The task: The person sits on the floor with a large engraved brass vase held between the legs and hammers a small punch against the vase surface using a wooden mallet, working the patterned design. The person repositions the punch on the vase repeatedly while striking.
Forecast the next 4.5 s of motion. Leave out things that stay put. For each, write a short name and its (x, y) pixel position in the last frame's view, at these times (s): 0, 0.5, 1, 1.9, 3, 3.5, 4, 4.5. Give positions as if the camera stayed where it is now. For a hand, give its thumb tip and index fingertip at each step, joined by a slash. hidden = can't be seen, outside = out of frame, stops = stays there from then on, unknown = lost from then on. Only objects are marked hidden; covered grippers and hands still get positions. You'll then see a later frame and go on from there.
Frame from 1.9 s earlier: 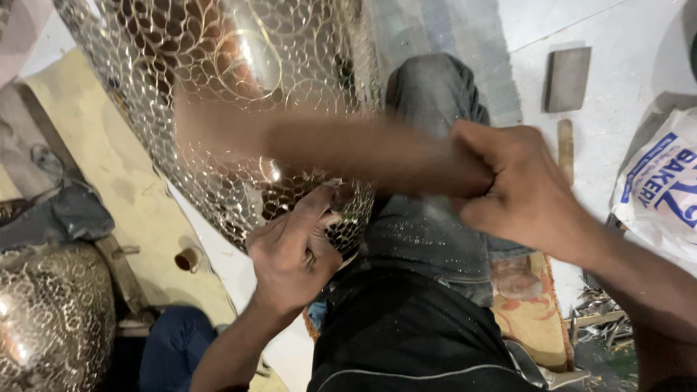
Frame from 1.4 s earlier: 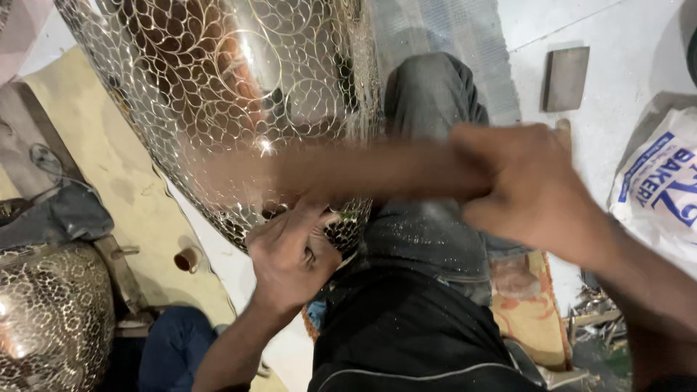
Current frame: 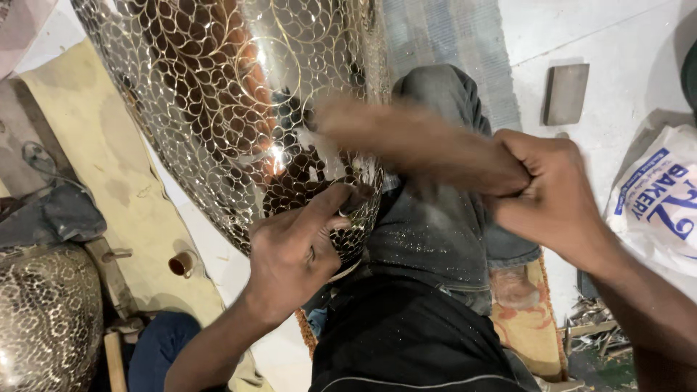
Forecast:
wooden mallet stick: (421, 147) (412, 159) (411, 152) (406, 161) (450, 91) (374, 166) (362, 170) (359, 150)
small metal punch: (356, 197) (351, 199) (349, 197) (344, 199) (340, 200) (337, 202) (332, 208) (335, 198)
left hand: (317, 223)/(336, 185) (316, 229)/(332, 184) (317, 229)/(331, 182) (319, 224)/(328, 183) (320, 224)/(322, 185) (315, 228)/(324, 187) (313, 221)/(318, 190) (307, 231)/(316, 188)
right hand: (487, 184)/(493, 175) (493, 192)/(499, 183) (497, 194)/(494, 176) (492, 195)/(494, 177) (476, 202)/(467, 177) (478, 198)/(483, 170) (468, 195)/(470, 179) (458, 192)/(455, 175)

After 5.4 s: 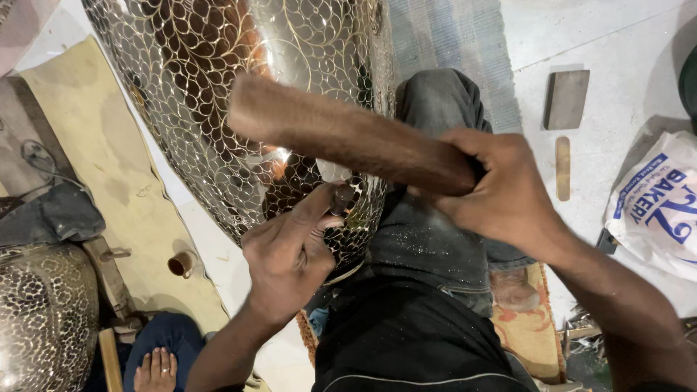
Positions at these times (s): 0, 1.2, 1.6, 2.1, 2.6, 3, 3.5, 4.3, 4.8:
wooden mallet stick: (357, 138) (328, 168) (330, 156) (325, 166) (309, 167) (325, 185) (318, 156) (491, 130) (400, 177)
small metal punch: (341, 201) (335, 206) (338, 200) (333, 204) (327, 209) (330, 206) (333, 201) (262, 201) (279, 224)
left hand: (315, 227)/(322, 181) (319, 216)/(321, 183) (311, 229)/(318, 181) (314, 228)/(322, 209) (316, 221)/(313, 182) (308, 227)/(318, 194) (313, 220)/(315, 188) (276, 211)/(255, 181) (282, 227)/(261, 202)
right hand: (426, 197)/(424, 171) (425, 194)/(429, 171) (440, 198)/(436, 178) (435, 196)/(440, 175) (414, 184)/(420, 168) (440, 193)/(443, 170) (434, 189)/(441, 166) (422, 188)/(440, 161) (410, 240)/(413, 211)

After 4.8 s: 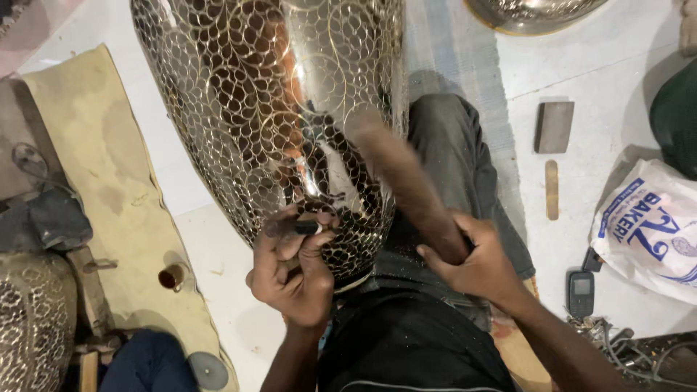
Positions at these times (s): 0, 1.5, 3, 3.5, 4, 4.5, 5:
wooden mallet stick: (412, 191) (342, 142) (319, 183) (343, 129) (251, 145) (247, 236) (216, 233)
small metal punch: (306, 228) (337, 217) (337, 223) (309, 219) (312, 228) hidden hidden
left hand: (308, 231)/(290, 206) (321, 219)/(328, 198) (310, 233)/(328, 201) (316, 219)/(297, 203) (315, 225)/(300, 217) (317, 237)/(315, 231) (311, 234)/(305, 219)
right hand: (421, 251)/(424, 222) (455, 218)/(449, 187) (450, 214)/(443, 198) (438, 214)/(429, 187) (422, 227)/(416, 190) (399, 233)/(397, 177) (403, 245)/(394, 188)

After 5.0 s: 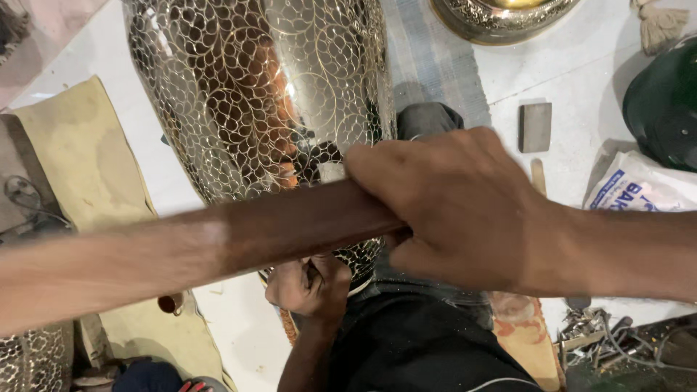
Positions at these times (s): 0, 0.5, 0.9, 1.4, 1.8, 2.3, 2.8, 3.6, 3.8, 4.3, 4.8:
wooden mallet stick: (223, 242) (215, 214) (268, 222) (266, 219) (254, 221) (292, 198) (418, 108) (302, 198) (300, 201) (299, 186) (254, 172)
small metal punch: hidden hidden hidden hidden hidden hidden (306, 205) hidden hidden hidden (325, 213)
left hand: (312, 242)/(305, 227) (309, 237)/(303, 220) (313, 236)/(313, 222) (313, 237)/(316, 217) (314, 232)/(316, 217) (334, 243)/(319, 220) (316, 215)/(302, 190) (324, 209)/(315, 200) (317, 211)/(312, 198) (323, 211)/(318, 202) (323, 215)/(319, 195)
right hand: (400, 241)/(387, 187) (408, 215)/(389, 190) (412, 205)/(403, 183) (411, 212)/(395, 183) (404, 209)/(396, 185) (438, 201)/(423, 181) (415, 213)/(426, 184) (466, 225)/(444, 196) (448, 231)/(426, 201) (468, 227)/(440, 196) (454, 233)/(445, 189)

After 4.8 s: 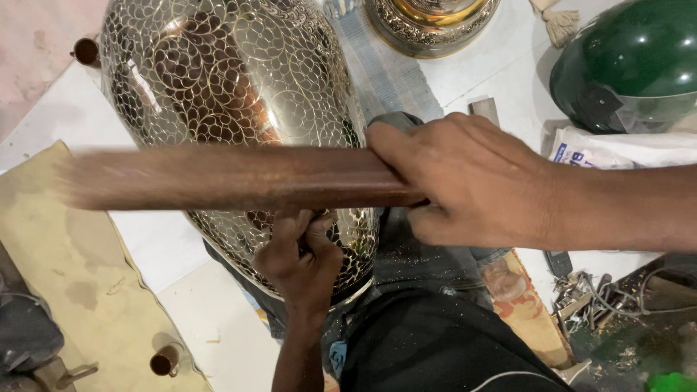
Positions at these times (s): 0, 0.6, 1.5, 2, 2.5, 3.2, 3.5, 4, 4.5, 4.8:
wooden mallet stick: (251, 177) (218, 142) (224, 140) (290, 171) (297, 172) (275, 156) (279, 177) (277, 166) (288, 171) (279, 158)
small metal punch: (318, 215) (316, 202) (318, 199) (320, 206) (322, 206) (315, 197) (316, 198) (317, 198) (318, 200) (316, 192)
left hand: (316, 218)/(309, 198) (310, 212)/(301, 191) (307, 215)/(306, 188) (315, 229)/(315, 206) (313, 230)/(316, 194) (317, 199)/(309, 188) (310, 206)/(314, 193) (317, 208)/(316, 192) (311, 206)/(315, 191) (309, 213)/(311, 183)
right hand: (436, 199)/(420, 162) (428, 190)/(406, 157) (420, 191)/(397, 157) (440, 186)/(414, 161) (434, 195)/(407, 160) (426, 183)/(385, 140) (435, 188)/(410, 150) (446, 181)/(420, 143) (420, 170)/(400, 139) (421, 165)/(397, 130)

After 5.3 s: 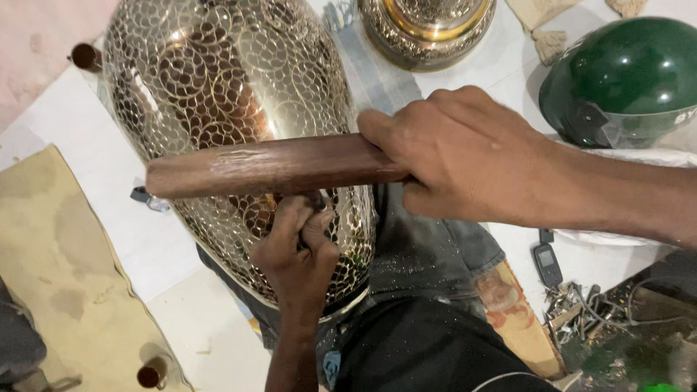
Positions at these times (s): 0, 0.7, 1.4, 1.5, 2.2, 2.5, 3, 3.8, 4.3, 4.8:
wooden mallet stick: (283, 166) (219, 80) (256, 146) (266, 153) (260, 169) (264, 168) (336, 117) (179, 96) (187, 110) (261, 118)
small metal punch: (314, 201) (304, 200) (291, 203) (299, 200) (306, 199) (294, 205) (292, 189) (298, 188) (298, 183) (257, 184)
left hand: (311, 213)/(316, 191) (304, 224)/(294, 190) (304, 210)/(304, 203) (302, 213)/(292, 191) (306, 210)/(305, 199) (291, 208)/(294, 198) (295, 203)/(290, 179) (300, 202)/(290, 181) (295, 203)/(289, 179) (279, 202)/(278, 184)
right hand: (422, 180)/(401, 147) (396, 177)/(388, 141) (412, 176)/(382, 137) (413, 177)/(390, 146) (398, 179)/(369, 138) (417, 180)/(391, 141) (391, 196)/(400, 169) (390, 169)/(371, 139) (386, 167)/(368, 135) (404, 162)/(391, 134)

